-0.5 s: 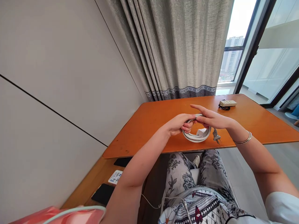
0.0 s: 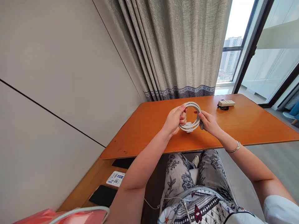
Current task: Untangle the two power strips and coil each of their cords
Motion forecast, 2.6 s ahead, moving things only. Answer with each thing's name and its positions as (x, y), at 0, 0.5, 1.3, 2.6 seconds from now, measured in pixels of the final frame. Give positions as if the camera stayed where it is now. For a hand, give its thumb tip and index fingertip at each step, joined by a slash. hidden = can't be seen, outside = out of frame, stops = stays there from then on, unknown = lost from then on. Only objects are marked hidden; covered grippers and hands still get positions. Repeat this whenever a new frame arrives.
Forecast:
white power strip with coiled white cord: (189, 124) (194, 127) (200, 129) (215, 123)
left hand: (186, 102)/(185, 111) (181, 96)/(183, 108) (190, 106)/(187, 115) (205, 128)/(205, 128)
right hand: (198, 113)/(194, 114) (202, 125)/(189, 127) (212, 138)/(211, 121) (216, 119)/(216, 123)

